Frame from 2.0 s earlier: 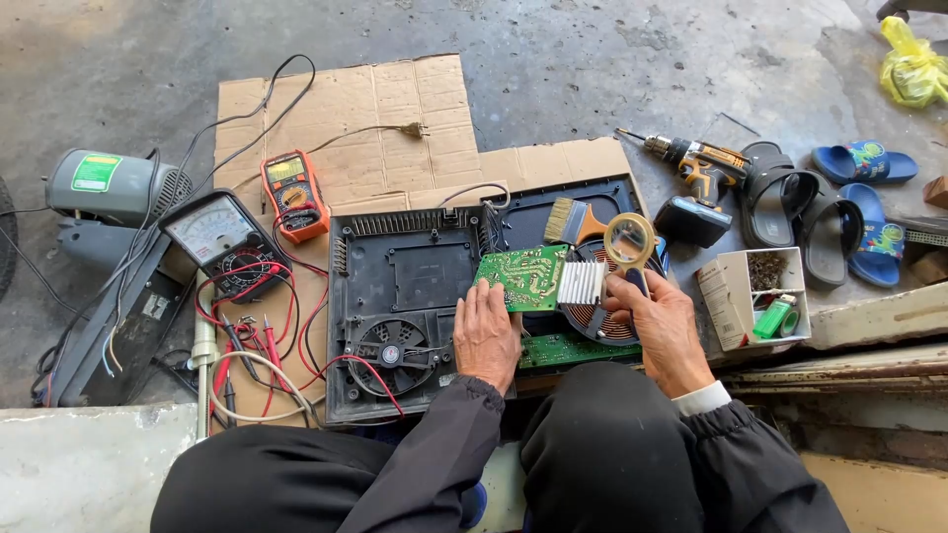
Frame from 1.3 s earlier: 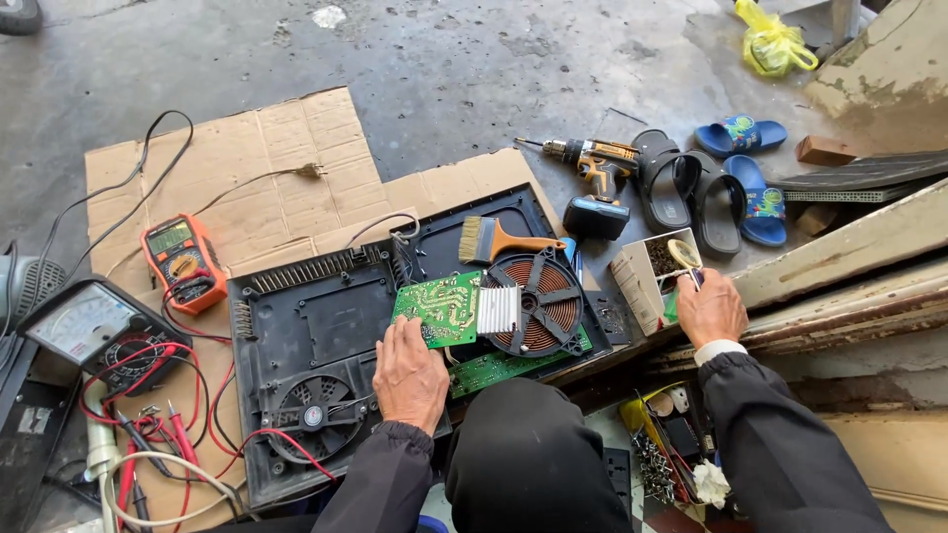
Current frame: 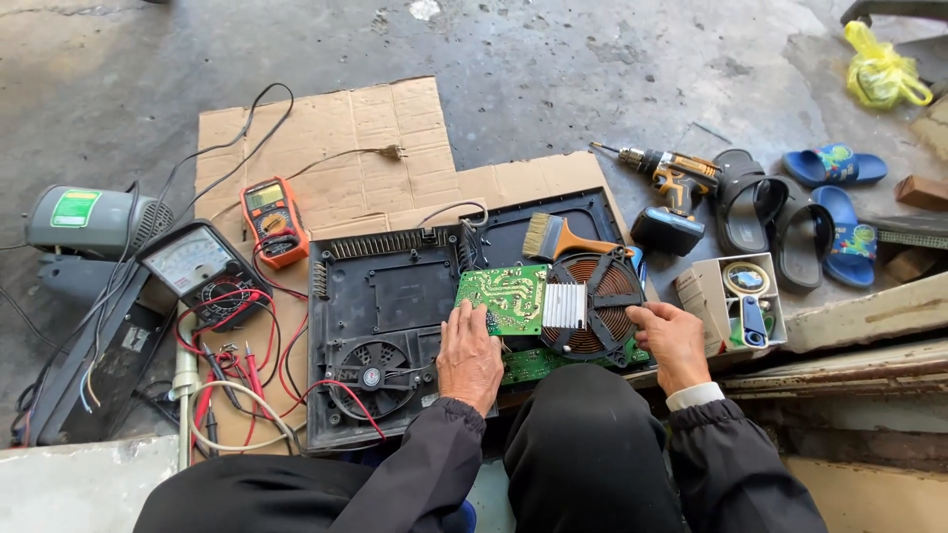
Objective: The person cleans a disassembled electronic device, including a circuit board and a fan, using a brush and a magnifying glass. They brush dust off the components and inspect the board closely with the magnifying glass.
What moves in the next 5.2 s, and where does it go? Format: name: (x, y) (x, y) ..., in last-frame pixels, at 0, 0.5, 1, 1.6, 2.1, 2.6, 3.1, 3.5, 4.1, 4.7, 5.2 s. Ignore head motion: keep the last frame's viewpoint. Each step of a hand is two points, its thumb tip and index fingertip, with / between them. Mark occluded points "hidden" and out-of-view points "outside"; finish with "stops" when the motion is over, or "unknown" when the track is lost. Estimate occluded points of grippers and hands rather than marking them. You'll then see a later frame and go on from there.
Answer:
circuit board with heatsink: (517, 301) (457, 270) (415, 296) (412, 297) (409, 295) stops
round copper induction coil: (592, 303) (526, 213) (447, 213) (397, 210) (413, 206) (436, 195) (459, 202) (460, 200) (457, 199) stops
left hand: (490, 341)/(483, 310) (457, 316)/(456, 307) (432, 317)/(429, 315) (424, 308)/(436, 312) (422, 307)/(427, 308) (434, 309)/(430, 326) (430, 311)/(409, 333) (428, 309)/(406, 333) (429, 310)/(427, 318) stops
right hand: (628, 312)/(636, 308) (550, 205)/(555, 198) (466, 192)/(462, 182) (416, 203)/(415, 199) (420, 183)/(421, 182) (444, 159)/(444, 160) (478, 164)/(478, 171) (482, 167)/(482, 172) (475, 159)/(478, 164) (465, 159)/(470, 168) (466, 160)/(473, 169)

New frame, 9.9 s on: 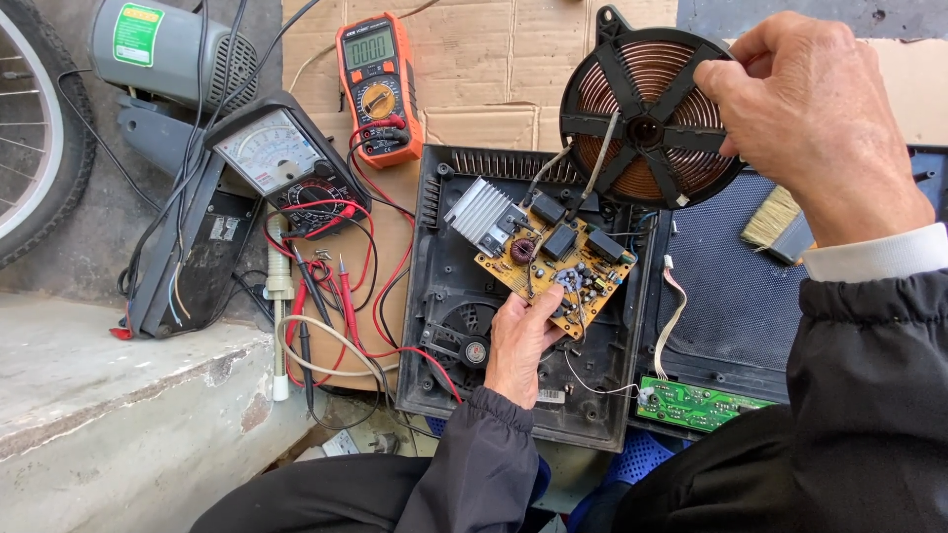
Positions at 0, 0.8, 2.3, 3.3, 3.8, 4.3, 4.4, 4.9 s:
round copper induction coil: (650, 120) (649, 120) (656, 122) (668, 130) (666, 127) (644, 117) stops
left hand: (556, 289)/(556, 282) (556, 289)/(552, 285) (558, 296)/(550, 272) (562, 292)/(561, 284) (561, 294)/(558, 282) (565, 305)/(552, 268) (545, 310)/(536, 298) (538, 359)/(516, 316)
right hand: (714, 71)/(723, 85) (700, 60)/(721, 73) (723, 67)/(741, 74) (738, 94)/(765, 74) (741, 92)/(764, 74) outside/(939, 86) outside outside

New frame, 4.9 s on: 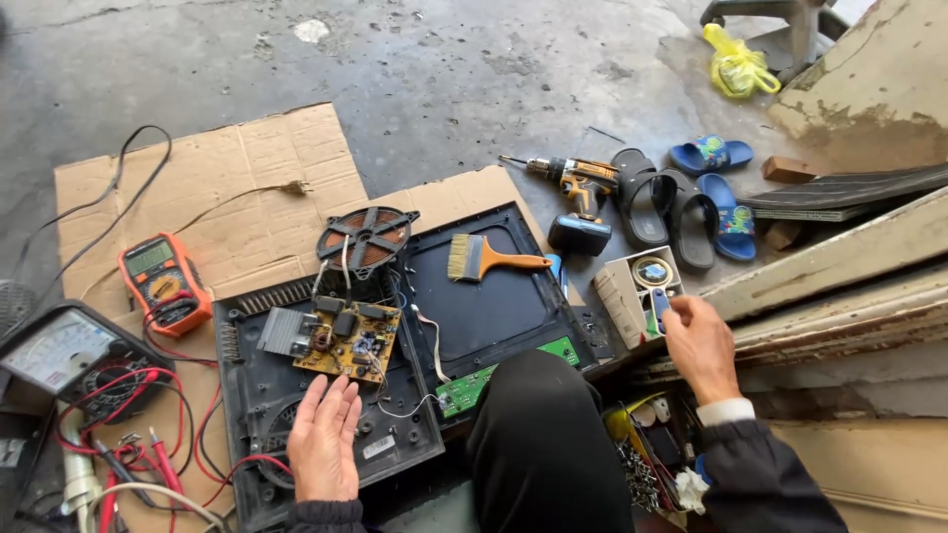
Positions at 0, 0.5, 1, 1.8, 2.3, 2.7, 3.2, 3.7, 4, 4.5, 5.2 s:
magnifying glass with blue handle: (656, 290) (656, 290) (656, 290) (535, 299) (449, 306) (447, 330) stops
paintbrush with orange handle: (489, 259) (488, 259) (482, 343) (227, 500) (288, 432) (380, 359) (395, 332) (386, 333) (334, 300) (328, 310) (301, 366)
left hand: (336, 388)/(321, 381) (356, 423)/(354, 411) (481, 357)/(476, 342) (201, 510)/(220, 483) (258, 427)/(253, 428) (378, 369)/(378, 365) (245, 360)/(255, 368) (259, 327)/(281, 335) (268, 333)/(278, 345) (263, 330)/(276, 340) (243, 338)/(268, 367)
right hand: (670, 311)/(667, 306) (517, 272)/(517, 263) (542, 344)/(524, 327) (621, 271)/(631, 268) (456, 318)/(455, 320) (413, 382)/(425, 336) (364, 356)/(377, 332) (361, 345)/(363, 333) (307, 295)/(315, 291) (294, 306)/(301, 306) (269, 367)/(272, 369)

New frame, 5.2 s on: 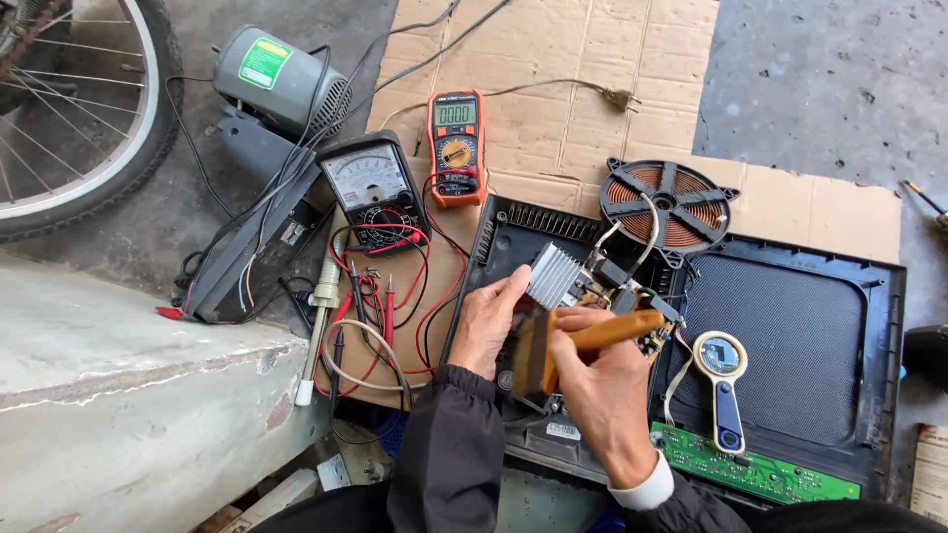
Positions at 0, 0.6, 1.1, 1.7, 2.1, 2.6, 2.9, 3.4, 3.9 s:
circuit board with heatsink: (595, 299) (599, 298) (590, 292) (585, 307) (589, 289) (632, 327) (596, 299) (602, 311) (571, 311)
paintbrush with orange handle: (575, 341) (571, 348) (583, 321) (606, 265) (592, 326) (569, 292) (583, 337) (589, 373) (625, 312)
left hand: (526, 267)/(526, 305) (535, 271)/(529, 278) (535, 278)/(530, 285) (532, 275)/(527, 280) (525, 274)/(541, 293) (531, 271)/(530, 269) (510, 265)/(530, 278) (519, 269)/(522, 271) (544, 289)/(524, 282)
right hand: (555, 333)/(552, 331) (541, 330)/(536, 341) (568, 294)/(569, 285) (612, 239)/(609, 236) (584, 300)/(576, 290) (564, 267)/(562, 266) (562, 311)/(556, 313) (572, 351)/(561, 346) (608, 294)/(606, 289)

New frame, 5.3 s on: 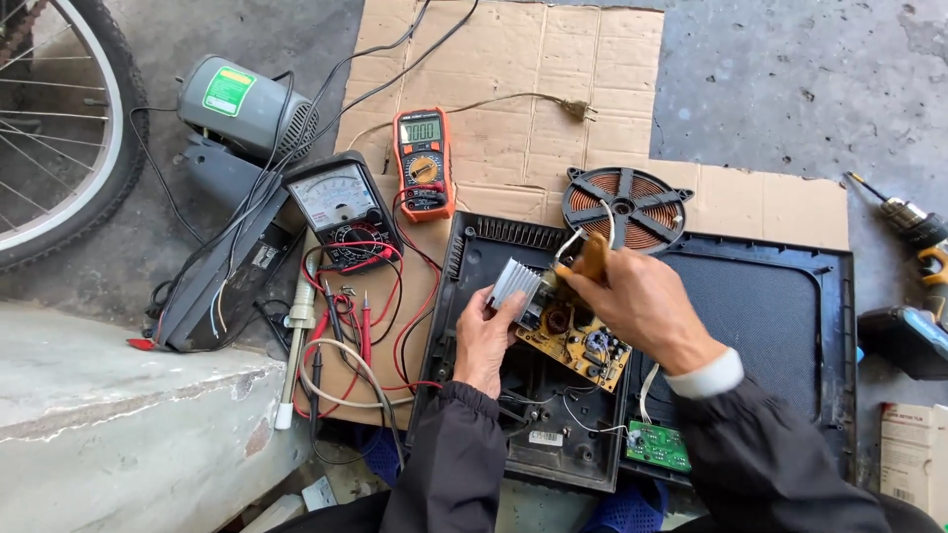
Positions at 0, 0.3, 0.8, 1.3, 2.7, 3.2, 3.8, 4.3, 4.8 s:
paintbrush with orange handle: (588, 264) (585, 263) (631, 278) (650, 319) (687, 343) (699, 350) (683, 367) (693, 336) (669, 388)
left hand: (529, 293)/(509, 285) (530, 292)/(508, 284) (525, 292)/(506, 284) (524, 296)/(505, 285) (552, 300)/(534, 298) stops
right hand: (566, 281)/(574, 284) (562, 271)/(570, 279) (602, 293)/(614, 304) (635, 325)/(643, 327) (664, 346)/(659, 335) (690, 358)/(685, 350) (653, 369)/(649, 368) (666, 329)/(662, 324) (642, 382)/(634, 377)

